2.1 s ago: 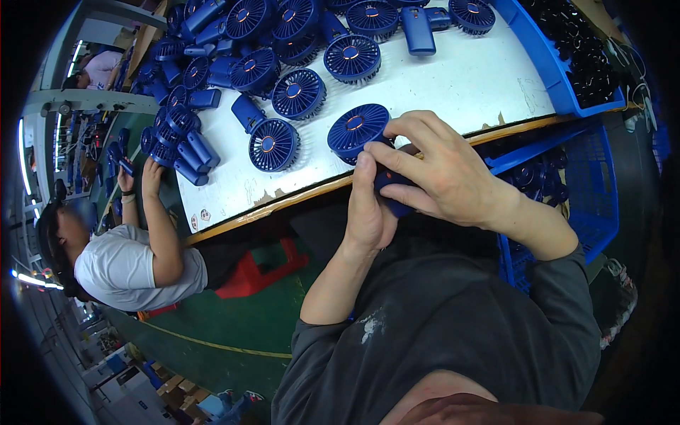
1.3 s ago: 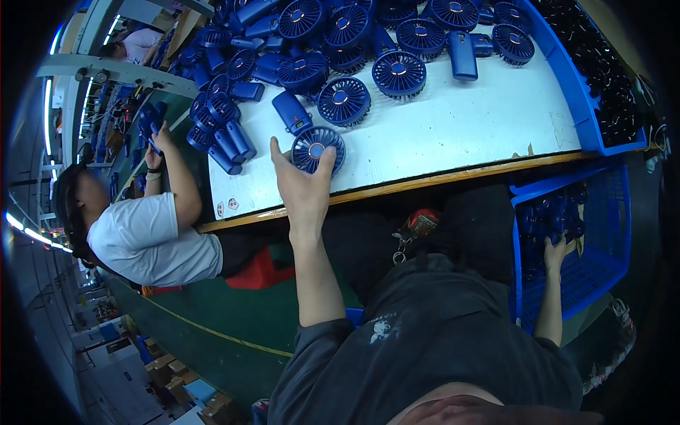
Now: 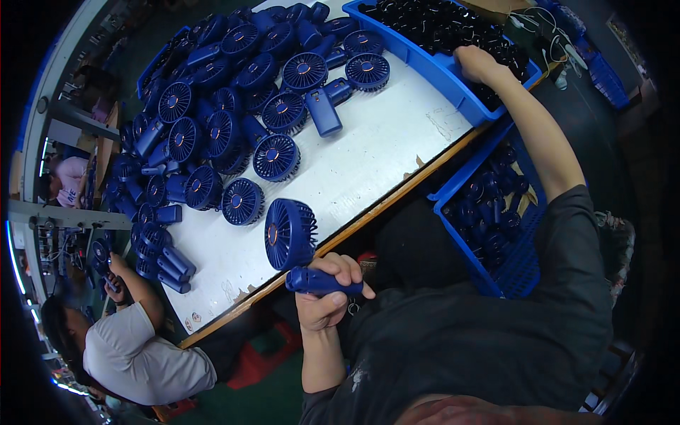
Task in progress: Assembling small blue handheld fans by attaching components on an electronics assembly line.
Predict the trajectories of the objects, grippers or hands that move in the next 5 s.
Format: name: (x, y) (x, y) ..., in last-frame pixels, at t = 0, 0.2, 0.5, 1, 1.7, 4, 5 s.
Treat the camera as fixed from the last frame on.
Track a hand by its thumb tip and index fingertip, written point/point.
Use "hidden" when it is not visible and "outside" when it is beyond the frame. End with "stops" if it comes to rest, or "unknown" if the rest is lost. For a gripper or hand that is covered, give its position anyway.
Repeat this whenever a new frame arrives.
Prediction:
blue handheld fan: (301, 255) (294, 253) (280, 241) (306, 253) (479, 178) hidden hidden
blue handheld fan: (242, 201) (242, 201) (242, 201) (242, 201) (242, 201) (311, 204) (306, 229)
small black clip: hidden hidden (344, 241) (302, 251) hidden hidden hidden
left hand: (345, 298)/(336, 270) (344, 276)/(336, 260) (338, 241)/(326, 221) (325, 267)/(346, 245) (245, 202)/(191, 191) (348, 236)/(342, 220) (290, 254)/(333, 237)
right hand: (466, 61)/(459, 57) (449, 57)/(442, 52) (360, 249)/(348, 239) (326, 256)/(301, 239) (456, 211)/(458, 191) unknown

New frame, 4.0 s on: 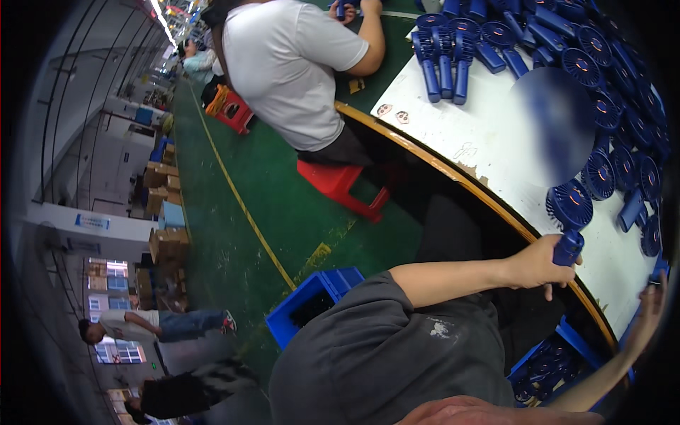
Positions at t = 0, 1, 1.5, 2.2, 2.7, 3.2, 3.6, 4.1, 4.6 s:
blue handheld fan: (569, 220) (554, 224) (607, 257) (610, 346) (554, 367) hidden hidden hidden hidden
blue handheld fan: (552, 94) (552, 94) (552, 94) (552, 94) (552, 94) (551, 131) (537, 180) (559, 243) (586, 287)
left hand: (572, 276)/(575, 261) (559, 230)/(570, 263) (563, 274)/(564, 234) (536, 286)/(546, 269) (568, 203)/(566, 152) (567, 175)/(566, 134) (546, 191)/(543, 147) (548, 202)/(563, 206) (559, 293)/(574, 276)

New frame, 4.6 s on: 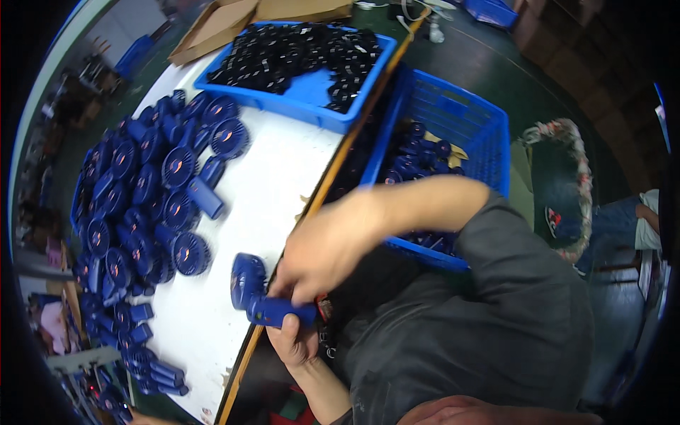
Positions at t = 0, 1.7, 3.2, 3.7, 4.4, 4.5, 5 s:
blue handheld fan: (260, 297) (239, 321) (338, 205) (420, 176) hidden hidden hidden
blue handheld fan: (161, 387) (161, 387) (161, 387) (161, 387) (163, 387) (164, 394) (260, 315)
left hand: (280, 321)/(272, 283) (265, 320)/(255, 300) (303, 309)/(281, 287) (184, 386)/(172, 400) (165, 382)/(165, 395) (167, 387)/(166, 400) (271, 337)/(241, 322)
right hand: (299, 285)/(302, 264) (275, 321)/(267, 310) (350, 207)/(324, 200) (431, 185)/(433, 168) (418, 177)/(418, 168) (407, 175)/(405, 166) (305, 335)/(286, 315)

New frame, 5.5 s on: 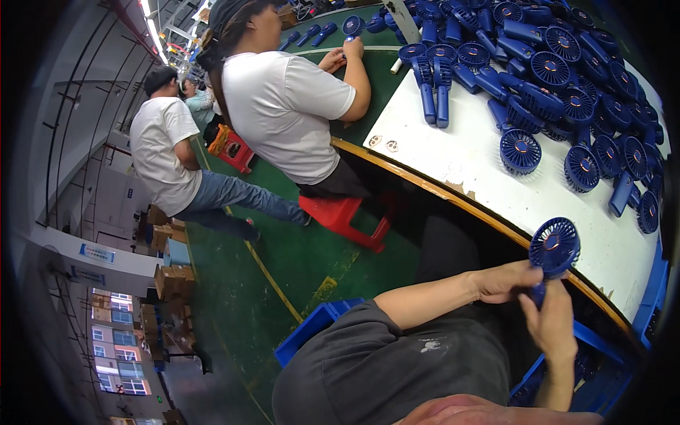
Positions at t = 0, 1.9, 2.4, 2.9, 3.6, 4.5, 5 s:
blue handheld fan: (549, 258) (524, 201) (514, 198) (538, 210) (532, 208) (546, 234) (571, 269)
small black clip: hidden hidden hidden (621, 266) (555, 275) hidden hidden
left hand: (540, 268)/(562, 266) (534, 255)/(535, 248) (527, 251)/(528, 245) (552, 263)/(555, 249) (554, 261)/(556, 246) (551, 265)/(558, 272) (555, 272)/(554, 211)

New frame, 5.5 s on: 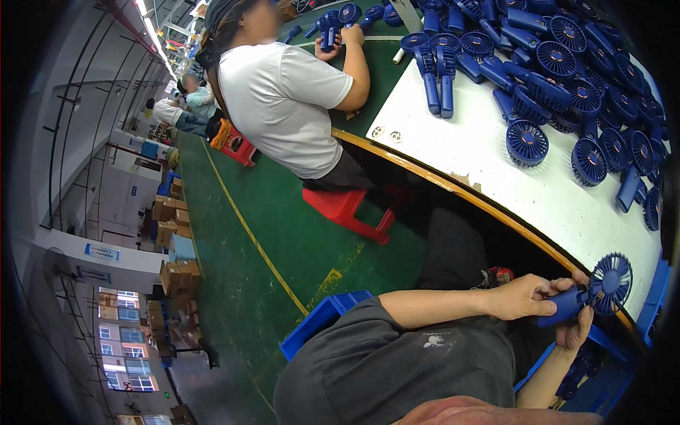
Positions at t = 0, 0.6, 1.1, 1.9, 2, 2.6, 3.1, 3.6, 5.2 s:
blue handheld fan: (593, 292) (594, 365) (572, 372) hidden hidden hidden hidden hidden hidden
blue handheld fan: (428, 76) (428, 76) (423, 67) (541, 256) (553, 249) (560, 226) (556, 218) (559, 231) (576, 355)
blue handheld fan: hidden hidden hidden hidden hidden hidden hidden (499, 94) (394, 74)
left hand: (556, 309)/(562, 305) (465, 140)/(446, 116) (430, 71)/(408, 70) (539, 206)/(562, 226) (552, 222)/(575, 248) (545, 281)/(555, 266) (563, 270)/(567, 248) (560, 281)/(566, 265) (395, 86)/(388, 76)
right hand: (588, 311)/(578, 271) (583, 367)/(585, 364) (562, 374)/(569, 377) (517, 287)/(533, 271) (525, 287)/(542, 269) unknown

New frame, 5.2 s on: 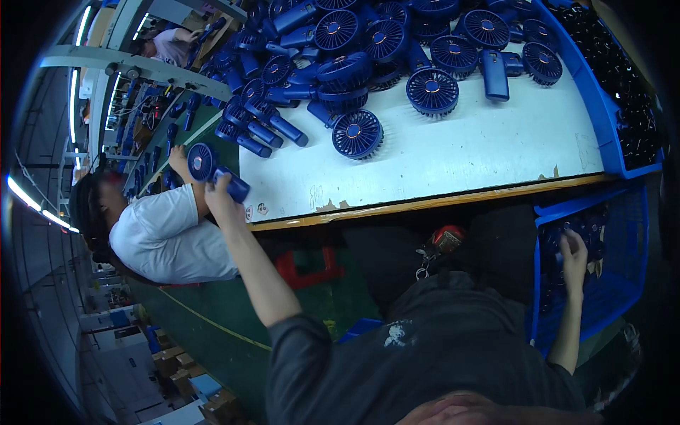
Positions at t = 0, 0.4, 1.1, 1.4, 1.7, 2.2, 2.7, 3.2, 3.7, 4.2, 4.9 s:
blue handheld fan: (215, 172) (427, 200) (524, 203) (464, 190) (439, 176) (432, 209) (413, 211) (590, 217) (574, 242) hidden hidden
blue handheld fan: (241, 139) (241, 139) (241, 139) (241, 139) (241, 139) (241, 139) (241, 139) (241, 139) (231, 144) (438, 196) (427, 192)
small black clip: hidden hidden hidden hidden (511, 184) (463, 198) hidden hidden hidden hidden hidden
left hand: (232, 171)/(222, 165) (411, 231)/(400, 186) (460, 250)/(482, 193) (457, 237)/(459, 212) (478, 207)/(471, 178) (491, 245)/(489, 232) (466, 211)/(479, 189) (247, 158)/(227, 162) (239, 136)/(240, 141) (414, 214)/(405, 181) (443, 256)/(455, 223)
right hand: (562, 242)/(565, 232) (439, 260)/(439, 223) (589, 115)/(585, 106) (621, 104)/(618, 98) (527, 190)/(514, 173) (481, 205)/(469, 186) (463, 233)/(461, 188) (573, 227)/(580, 218) (569, 244)/(574, 237) (442, 252)/(447, 219) (613, 80)/(613, 72)

